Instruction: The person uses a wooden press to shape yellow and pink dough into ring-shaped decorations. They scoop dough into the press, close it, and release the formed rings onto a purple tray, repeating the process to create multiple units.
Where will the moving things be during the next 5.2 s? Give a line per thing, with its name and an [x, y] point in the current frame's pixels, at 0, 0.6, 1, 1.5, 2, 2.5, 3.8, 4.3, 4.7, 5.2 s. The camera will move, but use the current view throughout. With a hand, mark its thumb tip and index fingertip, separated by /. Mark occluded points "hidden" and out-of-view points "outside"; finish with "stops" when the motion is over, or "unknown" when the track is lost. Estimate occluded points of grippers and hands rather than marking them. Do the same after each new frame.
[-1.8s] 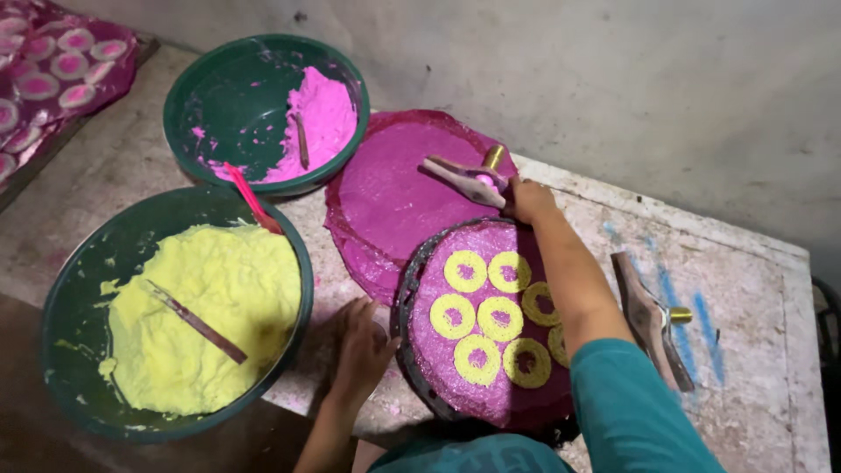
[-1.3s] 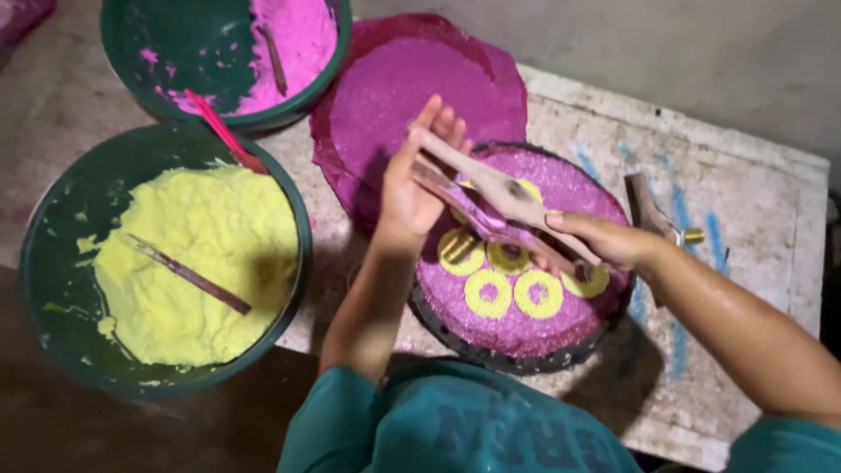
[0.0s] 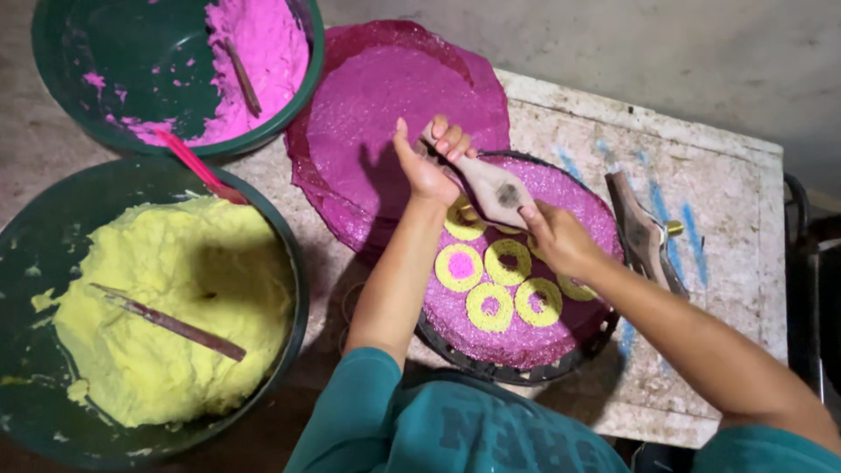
pink-stained wooden press: [497, 194] [537, 185] [548, 186] [556, 219] [556, 237] [562, 240] outside outside [3, 312] outside
wooden stick with pink dough: [242, 76] [242, 76] [242, 76] [242, 76] [242, 76] [242, 76] [242, 76] [242, 76] [209, 37] [205, 28]
left hand: [399, 117]/[433, 138] [451, 98]/[478, 120] [482, 111]/[499, 130] [483, 139]/[503, 159] [486, 161]/[501, 179] [503, 205]/[523, 230] outside outside/[27, 458] [49, 352]/[70, 332] [17, 117]/[26, 108]
right hand: [524, 207]/[522, 204] [570, 200]/[568, 234] [578, 202]/[576, 210] [586, 237]/[573, 254] [585, 251]/[583, 262] [597, 262]/[594, 279] outside outside [202, 71]/[212, 52] [218, 45]/[180, 28]

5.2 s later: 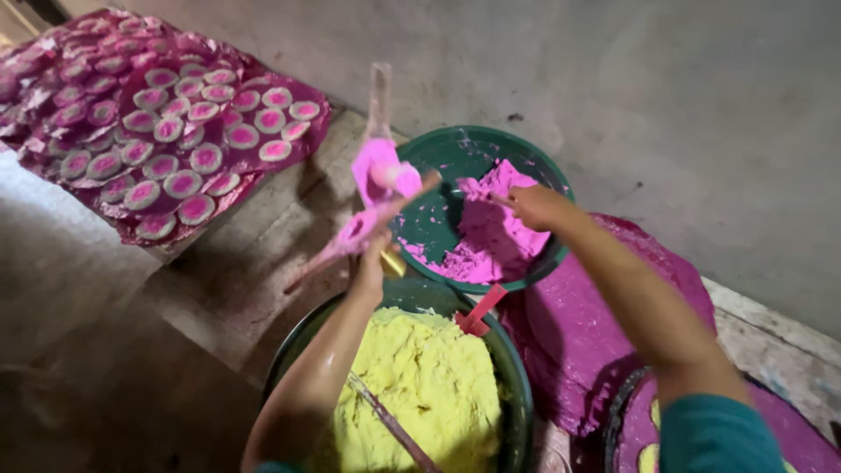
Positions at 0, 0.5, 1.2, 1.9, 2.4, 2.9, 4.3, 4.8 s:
pink-stained wooden press: [368, 208] [364, 193] [374, 200] [363, 204] [352, 201] [357, 207] [353, 199] [361, 200]
red spatula: [482, 309] [482, 309] [504, 320] [423, 198] [436, 171] [461, 185] [497, 205] [527, 145]
wooden stick with pink dough: [499, 198] [452, 221] [485, 169] stops
pink dough: [499, 226] [499, 226] [499, 226] [499, 226] [499, 226] [492, 218] [473, 184] [479, 198]
left hand: [387, 234]/[388, 228] [388, 214]/[385, 201] [390, 223]/[393, 219] [381, 229]/[382, 217] [372, 222]/[375, 213] [375, 224]/[377, 215] [375, 217]/[371, 205] [381, 214]/[381, 207]
right hand: [513, 215]/[492, 199] [475, 247]/[454, 228] [470, 337]/[474, 333] [433, 207]/[422, 209] [430, 233]/[423, 229] [458, 241]/[451, 236] [505, 237]/[505, 239] [527, 162]/[519, 158]

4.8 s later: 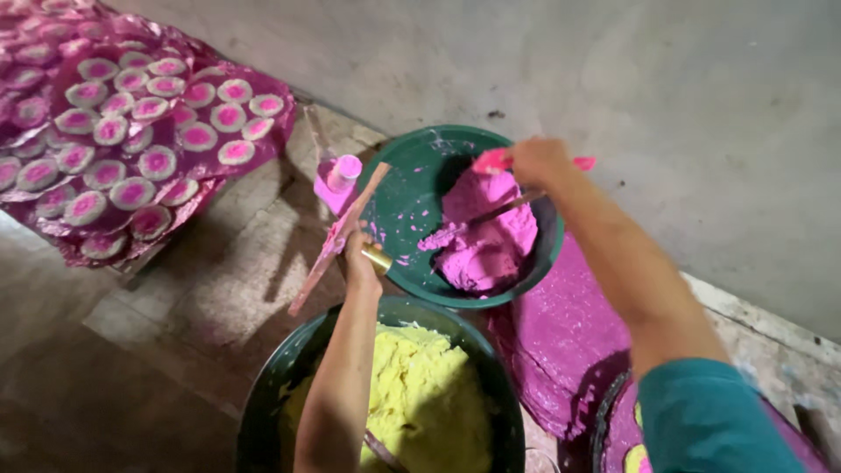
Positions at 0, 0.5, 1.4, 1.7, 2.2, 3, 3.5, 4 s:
pink-stained wooden press: [340, 215] [344, 205] [360, 208] [356, 205] [362, 208] [362, 203] [363, 200] [375, 190]
red spatula: [526, 162] [522, 210] [437, 215] [431, 218] stops
wooden stick with pink dough: [493, 213] [493, 213] [493, 213] [493, 213] [493, 213] [491, 254] [479, 245] [579, 333]
pink dough: [486, 234] [486, 234] [486, 234] [486, 234] [486, 234] [486, 234] [474, 249] [492, 257]
left hand: [364, 231]/[363, 221] [367, 222]/[364, 214] [379, 230]/[376, 221] [376, 227]/[375, 218] [382, 227]/[378, 216] [381, 227]/[378, 219] [385, 224]/[384, 216] [402, 208]/[384, 191]
right hand: [519, 169]/[510, 163] [536, 293]/[540, 278] [470, 202]/[471, 200] [422, 257]/[414, 243] [427, 248]/[424, 215] [497, 243]/[496, 237] [491, 254]/[464, 240] [564, 263]/[550, 264]

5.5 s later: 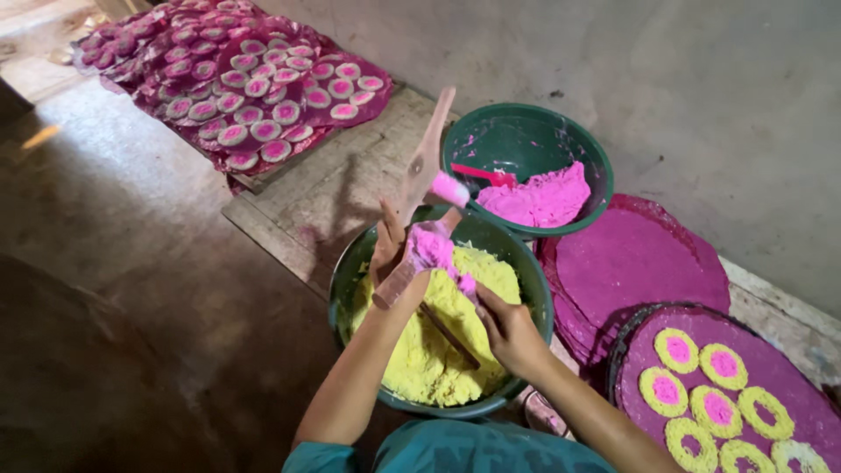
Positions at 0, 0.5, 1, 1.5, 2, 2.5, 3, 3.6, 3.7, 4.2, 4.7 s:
pink-stained wooden press: [423, 226] [435, 268] [434, 276] [410, 282] [380, 237] [409, 230] [436, 234] [407, 256] [401, 251] [417, 221] [421, 228]
wooden stick with pink dough: [473, 296] [537, 274] [568, 275] [593, 277] [536, 273] [479, 265] [497, 252] [557, 213] [557, 211] [478, 229] [574, 208]
left hand: [421, 234]/[384, 208] [448, 292]/[448, 247] [446, 295]/[445, 258] [414, 271]/[413, 242] [402, 247]/[399, 233] [422, 250]/[412, 216] [417, 244]/[429, 200] [395, 302]/[400, 291] [395, 294]/[403, 287] [431, 262]/[434, 252] [416, 278]/[426, 261]
right hand: [479, 312]/[475, 288] [484, 289]/[483, 282] [513, 295]/[501, 277] [527, 290]/[501, 260] [513, 281]/[502, 247] [485, 284]/[475, 258] [499, 261]/[480, 243] [562, 220]/[537, 195] [555, 218]/[531, 195] [480, 239]/[471, 228] [506, 183]/[534, 126]

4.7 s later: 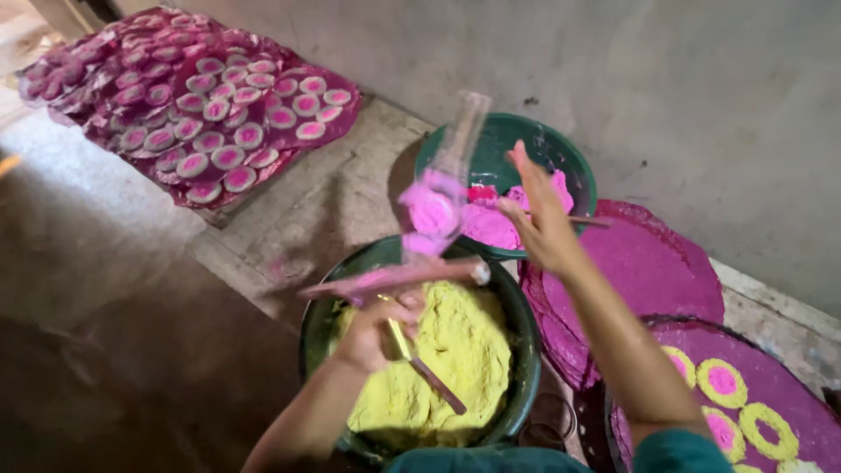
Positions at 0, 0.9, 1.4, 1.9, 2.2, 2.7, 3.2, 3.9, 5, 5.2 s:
pink-stained wooden press: [410, 256] [691, 469] outside outside [780, 450] [737, 428] outside outside outside outside
round purple sheet with dough rings: [729, 407] [729, 407] [754, 451] [735, 438] stops
round black woven tray: [723, 410] [723, 410] [757, 461] [716, 441] stops
left hand: [408, 311]/[417, 290] outside/[701, 449] outside/[598, 419] [703, 381]/[750, 376] [684, 320]/[733, 338] [649, 319]/[672, 332] [720, 352]/[744, 363] [781, 363]/[804, 377] outside [821, 350]/[838, 371]
right hand: [497, 206]/[524, 143] outside/[800, 448] outside outside outside [785, 465]/outside outside outside outside outside

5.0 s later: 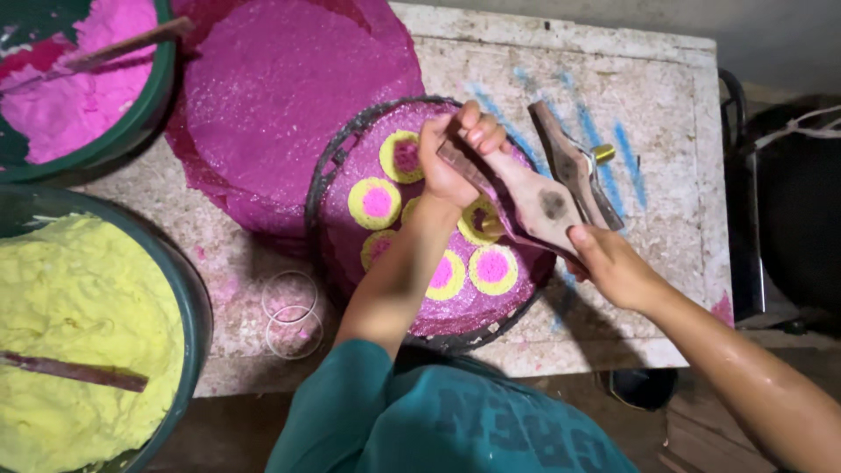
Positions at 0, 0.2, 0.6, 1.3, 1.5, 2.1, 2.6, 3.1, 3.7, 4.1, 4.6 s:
pink-stained wooden press: [536, 208] [518, 202] [505, 188] [469, 83] [470, 92] [468, 69] stops
wooden press with brass nozzle: [574, 164] [574, 164] [574, 164] [574, 164] [574, 164] [574, 164] [574, 164] [574, 164] [556, 153] [589, 133] [621, 173]
round purple sheet with dough rings: [440, 223] [440, 223] [440, 223] [440, 223] [425, 223] [421, 225] [526, 168] [649, 90] [638, 95] stops
left hand: [446, 116]/[464, 129] [431, 113]/[449, 129] [402, 90]/[442, 103] [335, 257]/[321, 234] [330, 257]/[307, 230] [330, 246]/[322, 224] [472, 163]/[477, 121] [638, 70]/[646, 34] [445, 211]/[435, 185] [297, 348]/[280, 322] [278, 336]/[268, 324]
right hand: [577, 226]/[573, 260] [552, 220]/[549, 246] [546, 207]/[537, 224] [503, 115]/[513, 99] [522, 145]/[523, 130] [514, 180]/[520, 172] [680, 127]/[684, 123] [816, 42]/[818, 35] [578, 215]/[608, 161] [602, 201]/[616, 174] [588, 268]/[600, 251]

